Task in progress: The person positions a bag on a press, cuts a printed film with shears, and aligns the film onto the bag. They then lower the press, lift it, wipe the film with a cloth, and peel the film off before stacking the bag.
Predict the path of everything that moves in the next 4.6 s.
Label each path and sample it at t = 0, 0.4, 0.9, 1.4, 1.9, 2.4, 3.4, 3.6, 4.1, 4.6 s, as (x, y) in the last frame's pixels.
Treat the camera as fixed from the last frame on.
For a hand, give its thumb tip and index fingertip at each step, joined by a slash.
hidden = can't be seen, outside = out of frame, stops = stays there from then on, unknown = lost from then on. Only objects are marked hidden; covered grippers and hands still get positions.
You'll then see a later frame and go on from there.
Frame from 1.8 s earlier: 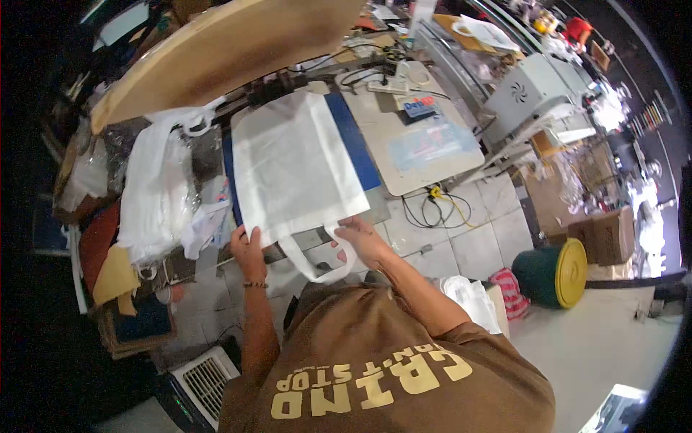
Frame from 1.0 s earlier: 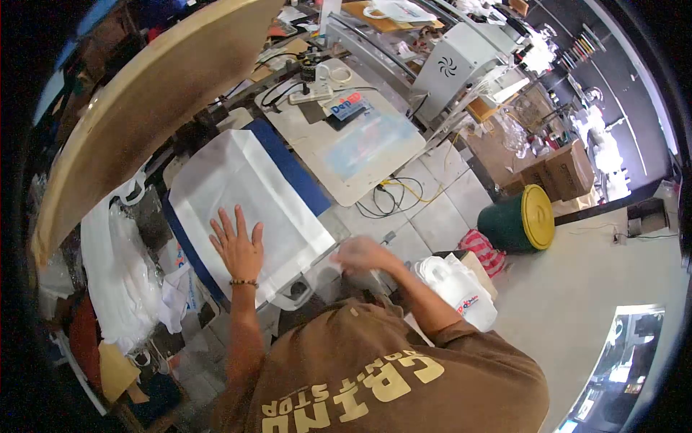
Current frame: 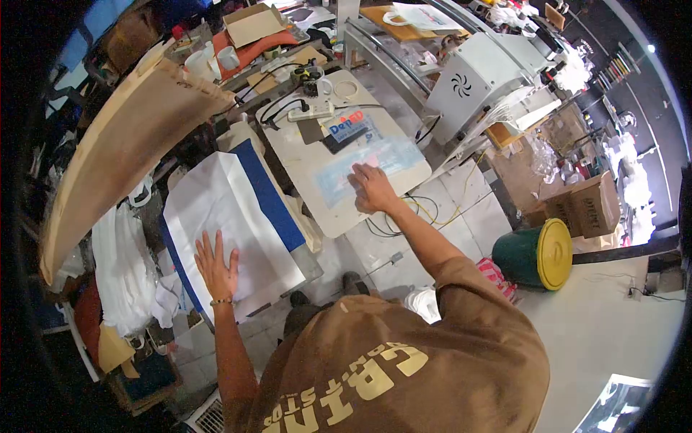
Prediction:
left hand: (235, 248)/(217, 229) (234, 248)/(217, 229) (235, 247)/(216, 229) (234, 248)/(216, 229) (234, 247)/(216, 228) (234, 247)/(216, 228) (230, 226)/(212, 209) (231, 229)/(214, 211) (244, 275)/(236, 265) (244, 273)/(236, 262)
right hand: (359, 193)/(351, 173) (368, 173)/(361, 141) (373, 175)/(364, 144) (378, 165)/(369, 151) (368, 188)/(363, 185) (374, 199)/(369, 184) (365, 182)/(363, 159) stops

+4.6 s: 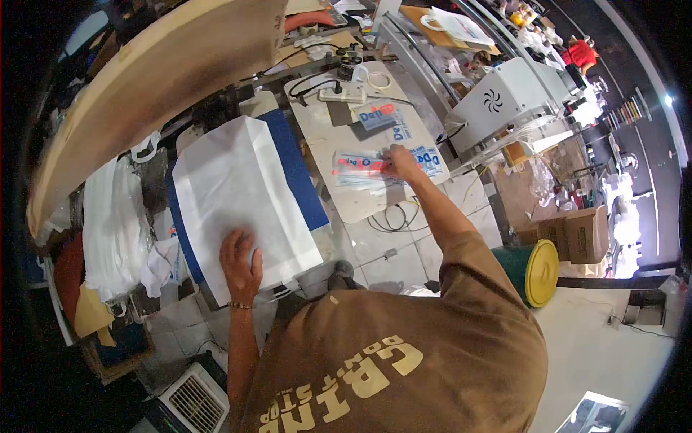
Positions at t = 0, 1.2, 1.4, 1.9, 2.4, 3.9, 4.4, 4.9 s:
printed transfer film strip: (378, 166) (236, 208) (239, 205) (236, 195) (233, 201) stops
heat press upper platen with handle: (151, 87) (151, 87) (151, 87) (151, 87) (151, 87) (151, 87) (151, 87) (169, 75)
left hand: (257, 248)/(250, 234) (194, 218)/(175, 211) (192, 221)/(181, 214) (189, 212)/(183, 209) (201, 217)/(191, 208) (217, 226)/(209, 212) (191, 226)/(187, 215) unknown
right hand: (386, 170)/(382, 152) (285, 189)/(288, 169) (285, 185)/(282, 174) (283, 177)/(278, 169) (277, 188)/(274, 173) (276, 210)/(272, 192) (277, 204)/(278, 182) (320, 208)/(327, 199)

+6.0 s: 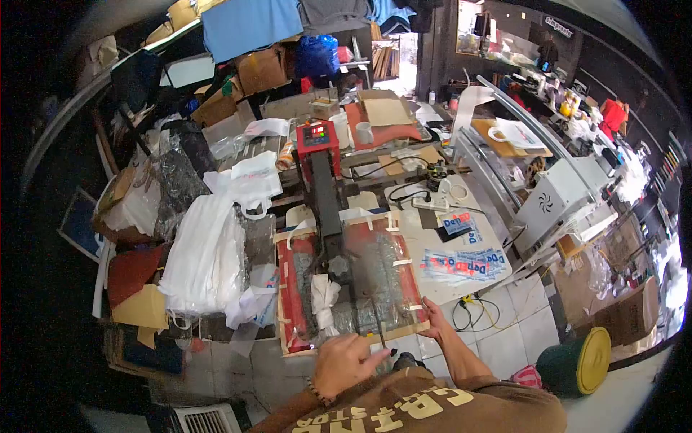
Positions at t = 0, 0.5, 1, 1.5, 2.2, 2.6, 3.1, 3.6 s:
heat press upper platen with handle: (346, 281) (348, 281) (338, 287) (331, 289) (337, 287) stops
left hand: (390, 356)/(360, 355) (378, 344)/(363, 346) (336, 262)/(315, 247) (339, 260)/(322, 254) stops
right hand: (425, 293)/(403, 300) (425, 290)/(404, 300) (397, 304)/(406, 310) (328, 367)/(344, 358) (331, 373)/(349, 355) (331, 377)/(351, 355) (335, 380)/(350, 356) (335, 382)/(350, 356)

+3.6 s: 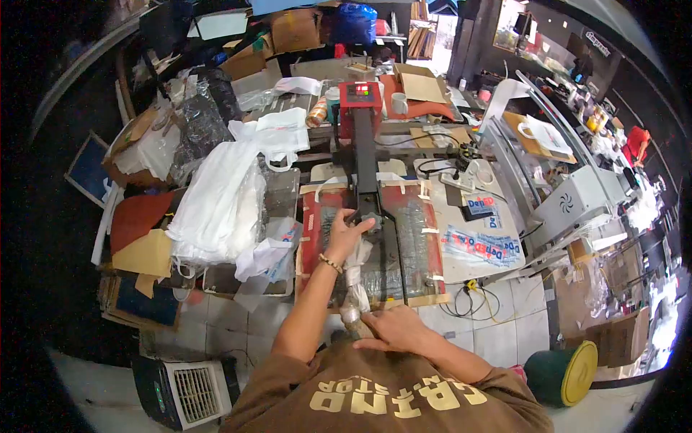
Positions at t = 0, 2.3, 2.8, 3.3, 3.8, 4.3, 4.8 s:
heat press upper platen with handle: (370, 244) hidden hidden (361, 136) (358, 124) stops
crumpled white cloth: (262, 258) (262, 258) (262, 258) (262, 258) (262, 258) (294, 226) (397, 234)

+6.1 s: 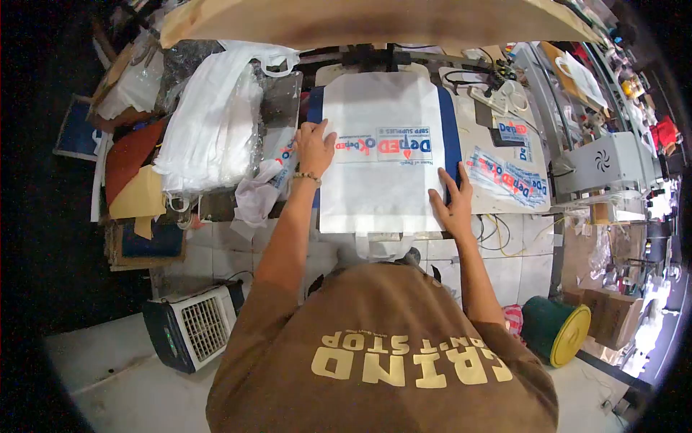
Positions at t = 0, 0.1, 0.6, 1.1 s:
left hand: (334, 132)/(328, 119) (334, 135)/(330, 122) (347, 144)/(348, 144) (365, 168)/(367, 167)

